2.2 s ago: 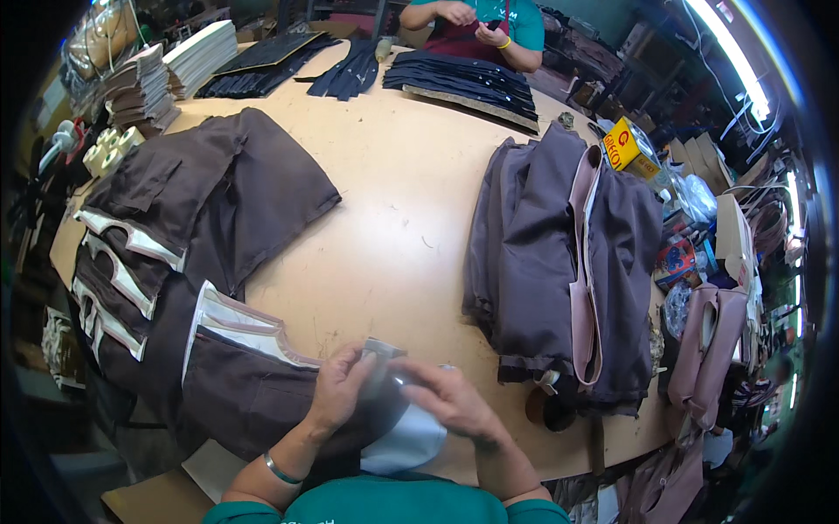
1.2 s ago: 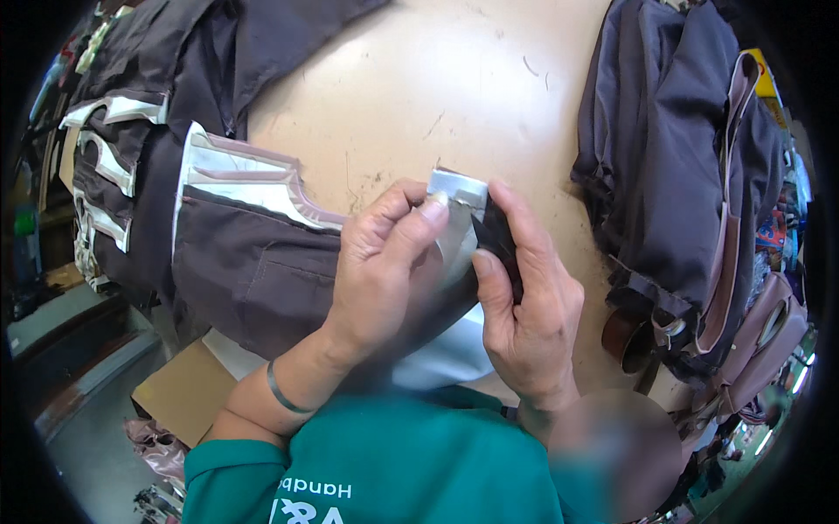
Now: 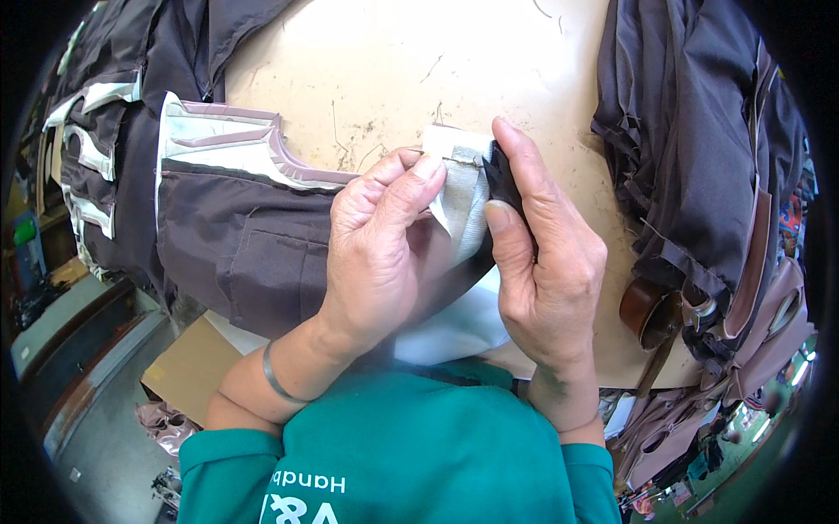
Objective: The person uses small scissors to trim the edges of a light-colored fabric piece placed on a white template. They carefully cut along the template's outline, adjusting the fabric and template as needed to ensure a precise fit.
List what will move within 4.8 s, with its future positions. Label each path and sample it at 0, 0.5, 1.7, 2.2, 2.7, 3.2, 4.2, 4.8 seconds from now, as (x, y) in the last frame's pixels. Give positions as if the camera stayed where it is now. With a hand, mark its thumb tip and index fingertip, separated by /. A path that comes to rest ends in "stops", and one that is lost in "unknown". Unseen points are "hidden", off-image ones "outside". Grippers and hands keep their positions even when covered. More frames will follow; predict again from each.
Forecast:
black thread snips: (502, 181) (510, 182) (543, 220) (544, 219) (542, 217) (532, 266) (520, 249) (518, 250)
pink and white bag piece with dark brown lining: (291, 236) (288, 233) (251, 258) (283, 248) (289, 240) (316, 239) (321, 232) (332, 232)
left hand: (423, 160)/(457, 156) (432, 163)/(466, 155) (469, 260)/(454, 212) (449, 241)/(444, 242) (456, 237)/(462, 220) (487, 233)/(485, 220) (479, 240)/(470, 239) (491, 247)/(481, 253)
right hand: (491, 207)/(510, 120) (505, 209)/(521, 129) (482, 240)/(515, 142) (505, 237)/(524, 151) (507, 238)/(522, 164) (529, 290)/(554, 232) (552, 293)/(557, 241) (550, 290)/(558, 256)

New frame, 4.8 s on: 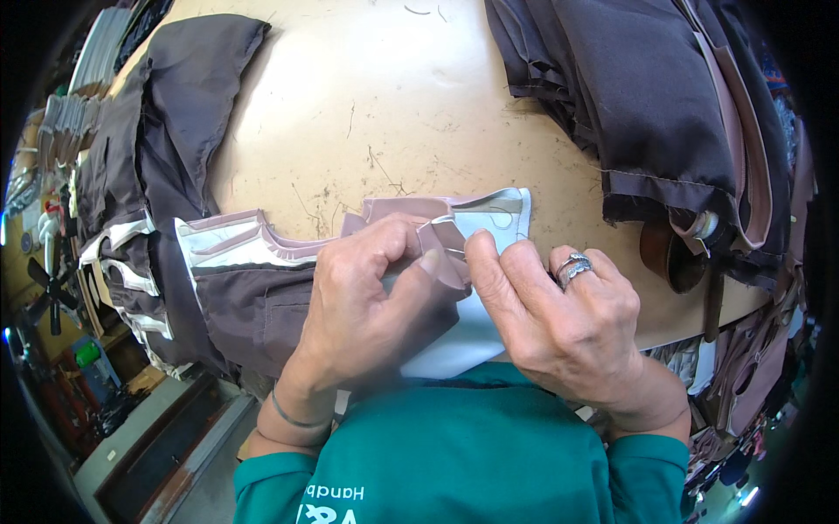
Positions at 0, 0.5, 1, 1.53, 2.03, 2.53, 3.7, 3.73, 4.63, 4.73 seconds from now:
black thread snips: (459, 253) (463, 253) (459, 249) (498, 232) (450, 228) (525, 225) (473, 245) stops
left hand: (428, 261)/(426, 268) (429, 258)/(423, 268) (435, 257)/(422, 264) (443, 264)/(443, 259) (422, 264)/(409, 261) (437, 255)/(445, 260) (447, 255)/(446, 258) (448, 254)/(448, 259) (447, 255)/(450, 256) (450, 255)/(453, 252)
right hand: (511, 277)/(500, 242) (518, 277)/(500, 235) (516, 272)/(502, 237) (484, 265)/(477, 194) (454, 255)/(446, 188) (510, 262)/(510, 194) (521, 271)/(500, 224) stops

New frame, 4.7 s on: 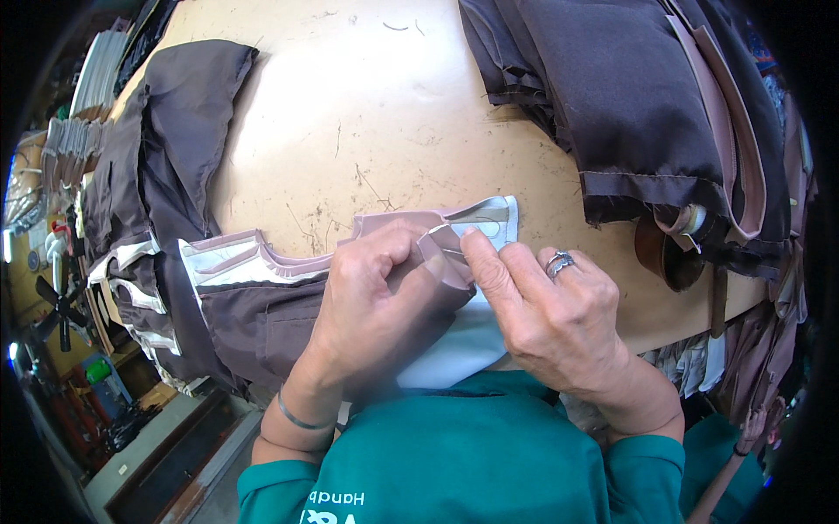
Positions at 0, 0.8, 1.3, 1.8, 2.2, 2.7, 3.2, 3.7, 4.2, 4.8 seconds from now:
black thread snips: (458, 254) (445, 239) (478, 219) (466, 253) (465, 257) (457, 257) (486, 260) (485, 214) (462, 224) (470, 232)
pink and white bag piece with dark brown lining: (294, 312) (285, 316) (287, 312) (288, 313) (290, 313) (292, 312) (283, 317) (284, 322) (263, 329) (276, 323)
left hand: (433, 267)/(437, 264) (414, 278)/(405, 268) (421, 263)/(428, 259) (434, 256)/(434, 252) (431, 257)/(429, 251) (426, 259)/(427, 252) (425, 272)/(424, 268) (414, 294)/(408, 267) (408, 297)/(388, 285) (423, 287)/(399, 279)
right hand: (505, 281)/(482, 235) (441, 271)/(432, 206) (468, 255)/(466, 197) (514, 277)/(489, 232) (511, 278)/(484, 233) (501, 282)/(490, 244) (512, 285)/(502, 242) (473, 252)/(457, 203) (429, 267)/(439, 200) (439, 269)/(445, 209)

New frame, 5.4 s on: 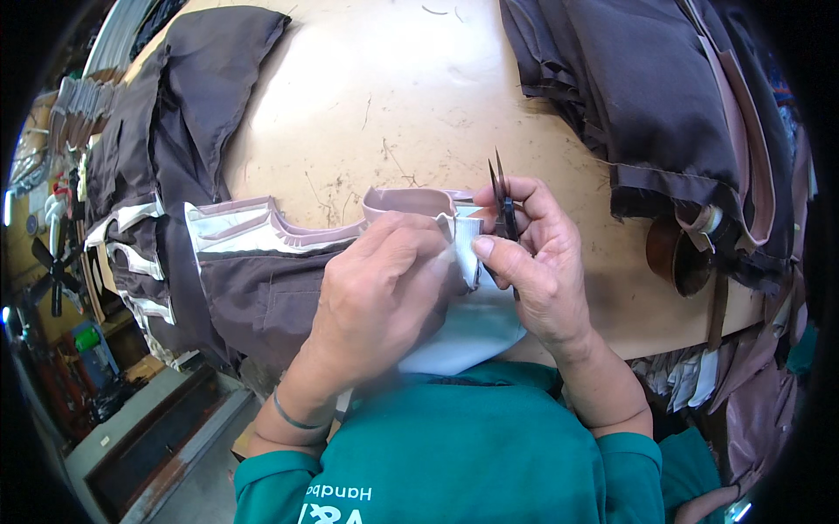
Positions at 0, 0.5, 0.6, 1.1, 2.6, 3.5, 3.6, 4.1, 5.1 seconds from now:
black thread snips: (505, 214) (510, 212) (504, 206) (428, 209) (515, 223) (492, 237) (492, 237) (490, 235) (500, 207)
pink and white bag piece with dark brown lining: (296, 287) (297, 290) (297, 290) (312, 322) (299, 288) (311, 286) (311, 285) (313, 285) (426, 313)
left hand: (439, 260)/(438, 249) (457, 264)/(439, 250) (455, 263)/(442, 249) (421, 250)/(437, 220) (446, 240)/(435, 250) (465, 240)/(448, 253) (465, 241)/(451, 254) (464, 243)/(453, 256) (435, 216)/(428, 234)
right hand: (481, 242)/(478, 194) (480, 244)/(480, 195) (474, 243)/(476, 196) (450, 245)/(466, 199) (504, 259)/(518, 190) (538, 279)/(524, 221) (540, 276)/(526, 221) (532, 275)/(524, 221) (519, 252)/(530, 203)

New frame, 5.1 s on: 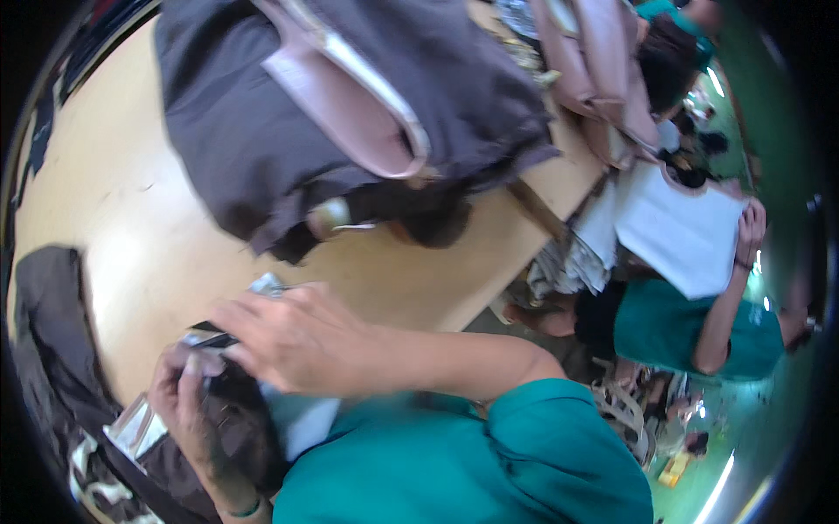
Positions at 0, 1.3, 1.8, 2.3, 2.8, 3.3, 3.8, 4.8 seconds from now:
black thread snips: (210, 335) (168, 394) (177, 392) (161, 386) (209, 317) (225, 315) (225, 325) (233, 349)
pink and white bag piece with dark brown lining: (239, 419) (241, 456) (243, 453) (245, 452) (173, 453) (176, 450) (171, 448) (174, 444)
left hand: (198, 360)/(205, 371) (181, 401)/(177, 391) (191, 395)/(185, 383) (181, 390)/(181, 383) (218, 363)/(222, 350) (218, 362)/(228, 343) (209, 361)/(223, 348) (216, 359)/(225, 359)
right hand: (246, 350)/(226, 317) (207, 404)/(184, 372) (217, 398)/(200, 374) (203, 398)/(186, 369) (226, 349)/(211, 314) (229, 348)/(213, 315) (237, 353)/(208, 306) (281, 355)/(240, 326)

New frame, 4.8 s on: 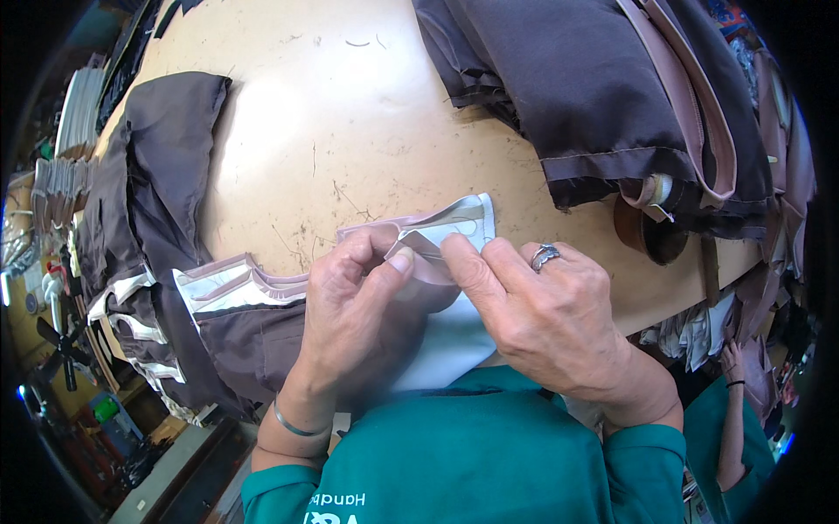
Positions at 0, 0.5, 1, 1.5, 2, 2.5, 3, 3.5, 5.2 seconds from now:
black thread snips: (434, 258) (434, 260) (430, 259) (469, 249) (438, 251) (443, 238) (435, 252) (394, 259) (413, 284)
pink and white bag piece with dark brown lining: (282, 337) (282, 338) (281, 338) (273, 343) (275, 346) (280, 342) (275, 346) (250, 357) (265, 347)
left hand: (401, 259)/(410, 264) (401, 258)/(411, 266) (399, 257)/(406, 266) (397, 268)/(407, 261) (411, 296)/(418, 280) (415, 291)/(421, 278) (387, 309)/(394, 299) (372, 317)/(347, 303) (388, 311)/(393, 312)
right hand: (488, 290)/(462, 237) (486, 284)/(462, 238) (483, 286)/(459, 237) (480, 280)/(470, 227) (451, 276)/(426, 220) (456, 265)/(444, 210) (424, 290)/(415, 221) (383, 318)/(374, 240) (479, 313)/(433, 270)

